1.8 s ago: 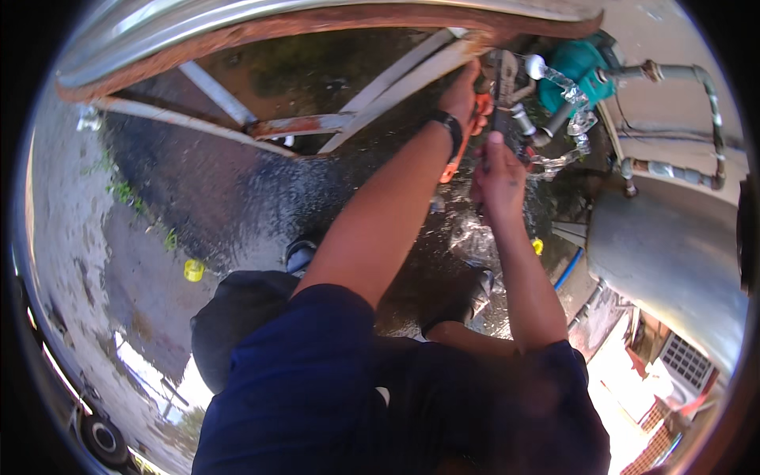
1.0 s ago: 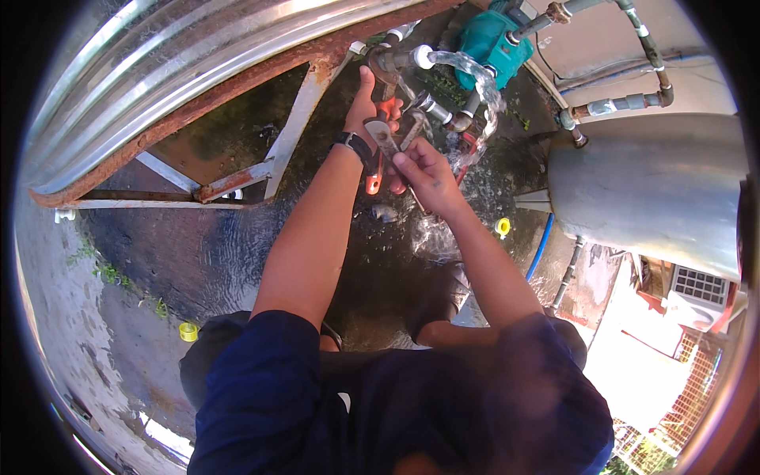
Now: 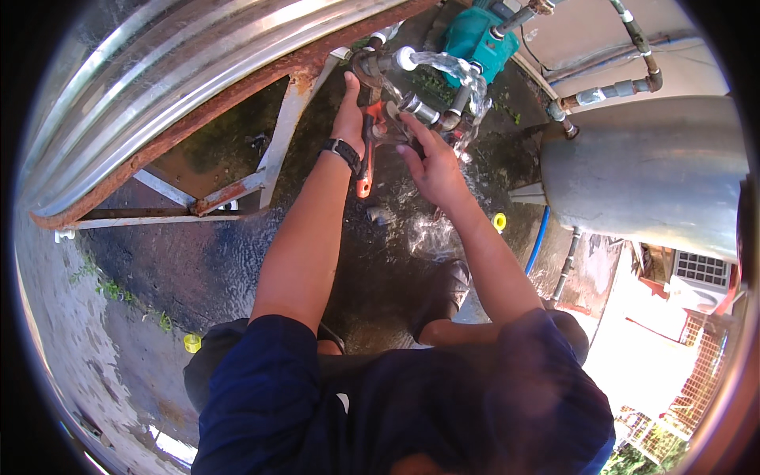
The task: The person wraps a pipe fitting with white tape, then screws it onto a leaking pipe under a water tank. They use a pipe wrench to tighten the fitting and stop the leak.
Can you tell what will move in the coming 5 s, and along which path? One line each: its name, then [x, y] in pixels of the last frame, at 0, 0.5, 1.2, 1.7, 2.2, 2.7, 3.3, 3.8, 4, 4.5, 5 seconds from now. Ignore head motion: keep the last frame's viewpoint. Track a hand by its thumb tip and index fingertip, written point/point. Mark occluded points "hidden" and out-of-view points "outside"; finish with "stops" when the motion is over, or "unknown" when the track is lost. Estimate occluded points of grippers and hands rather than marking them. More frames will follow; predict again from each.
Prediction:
steel pipe wrench with dark handle: [416, 145] [408, 177] [395, 186] [398, 183] [415, 175] [376, 185] [375, 182] [374, 183] [377, 178] [382, 170] [407, 184]
right hand: [403, 150]/[407, 115] [400, 146]/[392, 128] [393, 140]/[387, 137] [396, 128]/[389, 138] [395, 131]/[399, 132] [384, 144]/[383, 142] [386, 131]/[385, 129] [387, 138]/[391, 130] [383, 132]/[393, 127] [389, 141]/[373, 145] [407, 132]/[398, 131]

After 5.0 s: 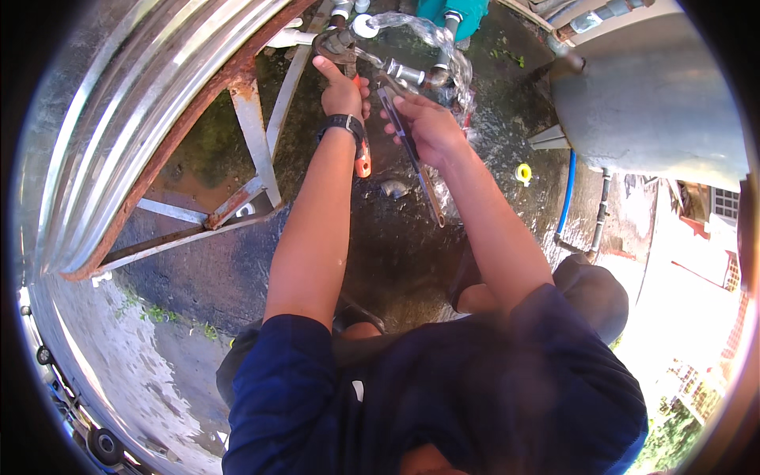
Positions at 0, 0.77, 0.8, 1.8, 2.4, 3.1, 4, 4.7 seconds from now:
steel pipe wrench with dark handle: [411, 152] [404, 153] [402, 152] [435, 96] [438, 168] [430, 172] [411, 180] [410, 197]
left hand: [313, 57]/[366, 86] [309, 58]/[365, 80] [308, 58]/[366, 80] [374, 84]/[392, 94] [373, 126]/[388, 140] [370, 134]/[379, 143] [365, 143]/[367, 141] [367, 144]/[372, 148]
right hand: [396, 99]/[389, 100] [419, 115]/[390, 102] [418, 114]/[390, 101] [415, 102]/[391, 48] [403, 113]/[391, 130] [389, 111]/[384, 140] [382, 130]/[387, 152] [383, 128]/[378, 144]

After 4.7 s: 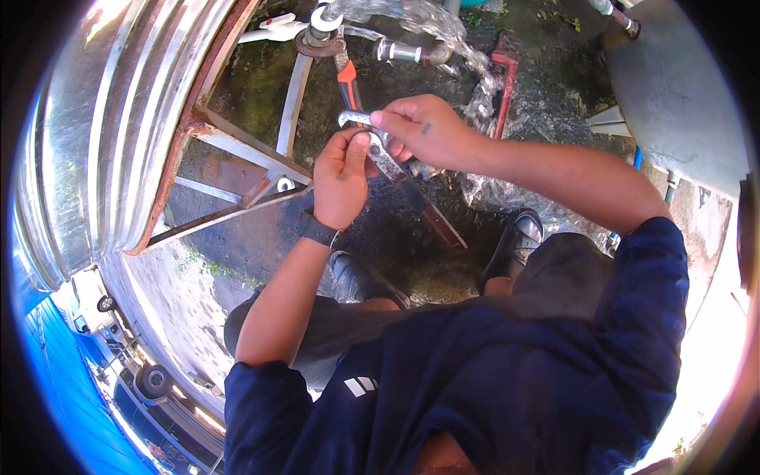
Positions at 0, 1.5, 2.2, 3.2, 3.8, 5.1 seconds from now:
steel pipe wrench with dark handle: [411, 188] [400, 70] [418, 62] [408, 71] [397, 57] [361, 86]
orange-handled pipe wrench: [348, 83] [348, 83] [348, 83] [348, 83] [367, 81] [377, 79]
left hand: [362, 134]/[373, 136] [348, 41]/[360, 47] [343, 28]/[359, 28] [333, 25]/[347, 25] [334, 50]/[387, 61] [337, 45]/[388, 40]
right hand: [374, 118]/[380, 131] [373, 77]/[409, 70] [367, 56]/[377, 28] [361, 52]/[384, 9] [364, 50]/[386, 54] [338, 37]/[345, 56]

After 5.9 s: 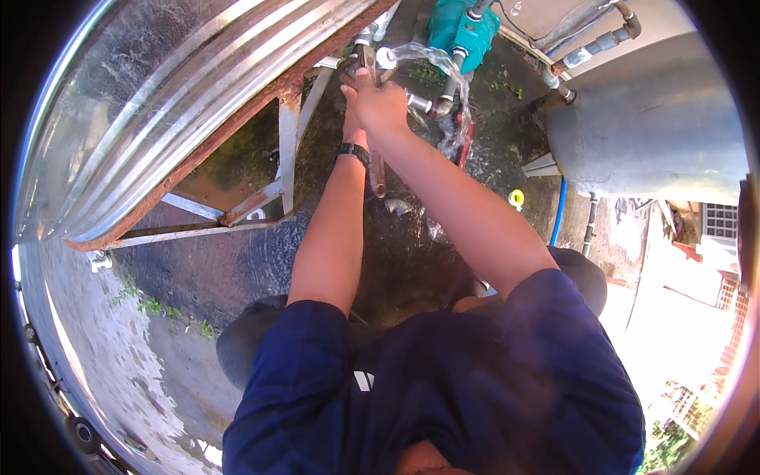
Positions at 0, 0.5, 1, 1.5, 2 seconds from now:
steel pipe wrench with dark handle: [374, 125] [415, 92] [418, 87] [412, 96] [406, 101]
right hand: [358, 74]/[369, 92] [392, 93]/[391, 72] [398, 91]/[403, 67] [389, 94]/[390, 74] [385, 93]/[394, 81]

